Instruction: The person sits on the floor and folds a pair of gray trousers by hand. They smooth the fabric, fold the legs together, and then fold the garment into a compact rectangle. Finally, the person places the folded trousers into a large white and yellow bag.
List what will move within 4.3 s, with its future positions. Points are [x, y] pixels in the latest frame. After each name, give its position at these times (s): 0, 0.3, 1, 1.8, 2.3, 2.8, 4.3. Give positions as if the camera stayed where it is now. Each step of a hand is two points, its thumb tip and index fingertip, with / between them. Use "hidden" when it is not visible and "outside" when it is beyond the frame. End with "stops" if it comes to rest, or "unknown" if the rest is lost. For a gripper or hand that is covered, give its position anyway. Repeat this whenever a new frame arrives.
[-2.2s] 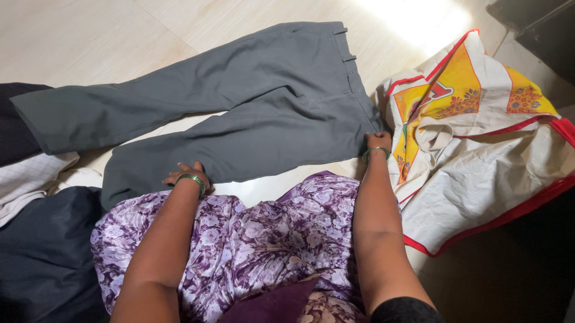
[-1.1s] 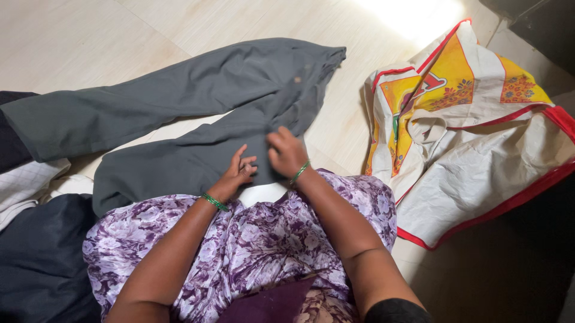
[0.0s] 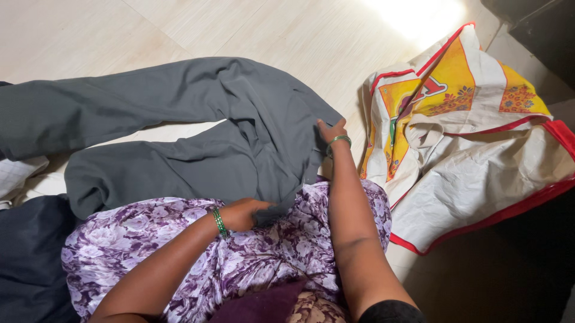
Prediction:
gray trousers: [238, 126] [239, 126] [222, 133] [205, 142] [206, 147] [246, 161] [349, 168]
left hand: [255, 219]/[280, 205] [256, 223]/[283, 207] [270, 198]/[286, 189] [271, 191]/[280, 177] [280, 209]/[283, 181] [262, 200]/[262, 184] [277, 130]/[286, 121]
right hand: [319, 121]/[346, 117] [320, 132]/[352, 125] [313, 141]/[304, 133] [275, 196]/[275, 164] [312, 205]/[298, 186] [402, 200]/[404, 184] [526, 232]/[539, 227]

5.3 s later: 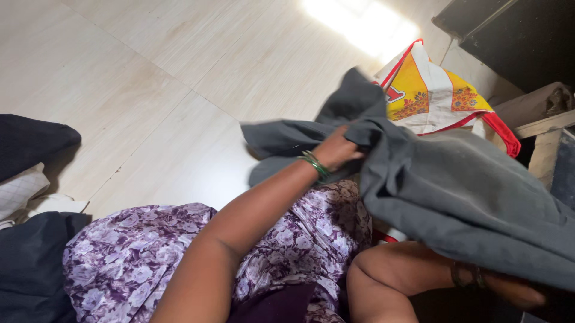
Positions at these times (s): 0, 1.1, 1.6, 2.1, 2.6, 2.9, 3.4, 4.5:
gray trousers: [422, 175] [190, 140] [202, 145] [183, 147] [182, 148] [183, 148] [192, 146] [197, 146]
left hand: [362, 154]/[372, 133] [108, 143]/[94, 145] [191, 171]/[181, 157] [160, 170]/[143, 153] [151, 168]/[132, 151] [150, 170]/[130, 154] [150, 168]/[129, 152] [187, 163]/[178, 144]
right hand: [526, 267]/[565, 273] [274, 153]/[275, 142] [299, 147]/[309, 131] [337, 143]/[351, 144] [303, 150]/[334, 146] [337, 124]/[345, 116] [382, 126]/[388, 127] [261, 165]/[279, 142]

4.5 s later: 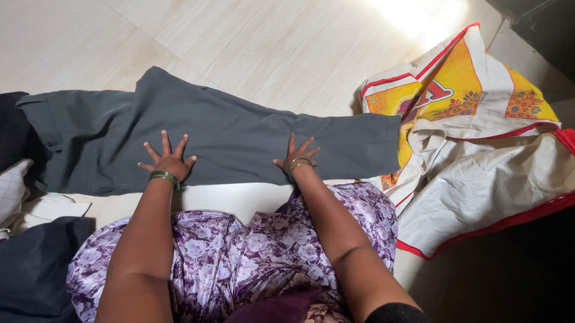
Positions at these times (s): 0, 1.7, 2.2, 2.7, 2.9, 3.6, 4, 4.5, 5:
gray trousers: [207, 139] [200, 132] [200, 131] [205, 128] [204, 130] [183, 142] [190, 143] [190, 130] [181, 128]
white checked garment: [11, 193] [11, 193] [11, 193] outside outside hidden hidden hidden hidden
right hand: [274, 160]/[294, 135] [272, 147]/[291, 122] [272, 145]/[290, 120] [288, 156]/[293, 135] [315, 156]/[324, 142] [284, 164]/[282, 143] [337, 132]/[342, 119] [364, 141]/[384, 138] [345, 147]/[361, 135]

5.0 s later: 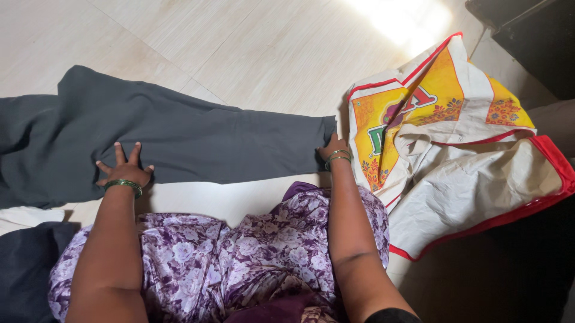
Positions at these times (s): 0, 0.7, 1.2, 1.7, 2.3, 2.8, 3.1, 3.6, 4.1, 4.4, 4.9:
gray trousers: [148, 130] [137, 140] [152, 144] [144, 139] [132, 144] [132, 143] [129, 140] [128, 142] [135, 146] [139, 144] [124, 141]
left hand: [153, 168]/[137, 144] [159, 167]/[152, 144] [124, 169]/[106, 154] [163, 172]/[148, 148] [198, 191]/[189, 168] [201, 193]/[191, 170] [201, 190]/[190, 170] [200, 189]/[190, 172] [192, 178]/[180, 165] [176, 169]/[167, 152] [139, 167]/[123, 155]
right hand: [319, 150]/[335, 137] [339, 138]/[345, 132] [345, 135]/[353, 131] [326, 139]/[335, 129] [296, 141]/[303, 128] [263, 143]/[266, 126] [253, 140]/[259, 128] [249, 157]/[252, 137] [351, 133]/[353, 121] [322, 135]/[344, 126] [325, 130]/[326, 119]

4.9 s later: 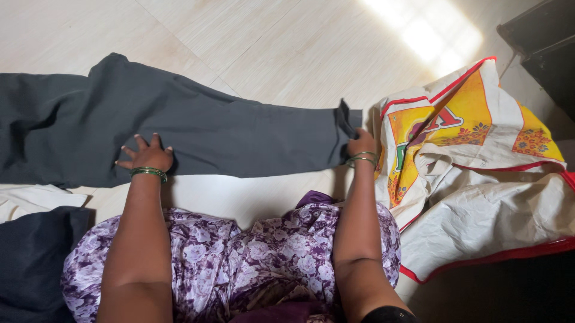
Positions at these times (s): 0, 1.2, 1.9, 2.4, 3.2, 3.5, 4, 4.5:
gray trousers: [162, 121] [176, 122] [168, 125] [158, 122] stops
left hand: [171, 148]/[158, 134] [219, 100]/[216, 96] [236, 159]/[229, 135] [201, 148]/[186, 127] [231, 182]/[218, 152] [246, 189]/[241, 165] [248, 184]/[244, 165] [252, 195]/[251, 176]
right hand: [352, 139]/[355, 129] [318, 130]/[318, 122] [278, 139]/[290, 119] [256, 157]/[257, 138] [341, 152]/[364, 150] [342, 161]/[357, 161] [357, 156]/[371, 148] [368, 150]/[378, 139]

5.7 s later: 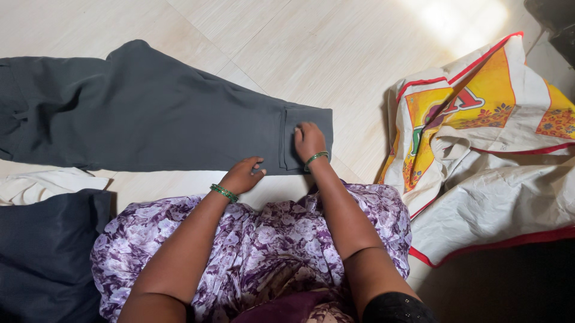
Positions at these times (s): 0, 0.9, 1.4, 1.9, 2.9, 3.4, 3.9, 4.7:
gray trousers: [157, 115] [157, 112] [157, 118] [184, 129] [189, 127] stops
left hand: [264, 173]/[260, 160] [254, 182]/[251, 159] [257, 186]/[255, 163] [273, 189]/[274, 169] [266, 190]/[265, 169] stops
right hand: [296, 131]/[297, 127] [288, 130]/[300, 114] [312, 143]/[335, 137] [341, 148]/[364, 133] [307, 165]/[323, 147] [327, 157]/[331, 150] [308, 148]/[317, 144] [301, 139]/[314, 124]

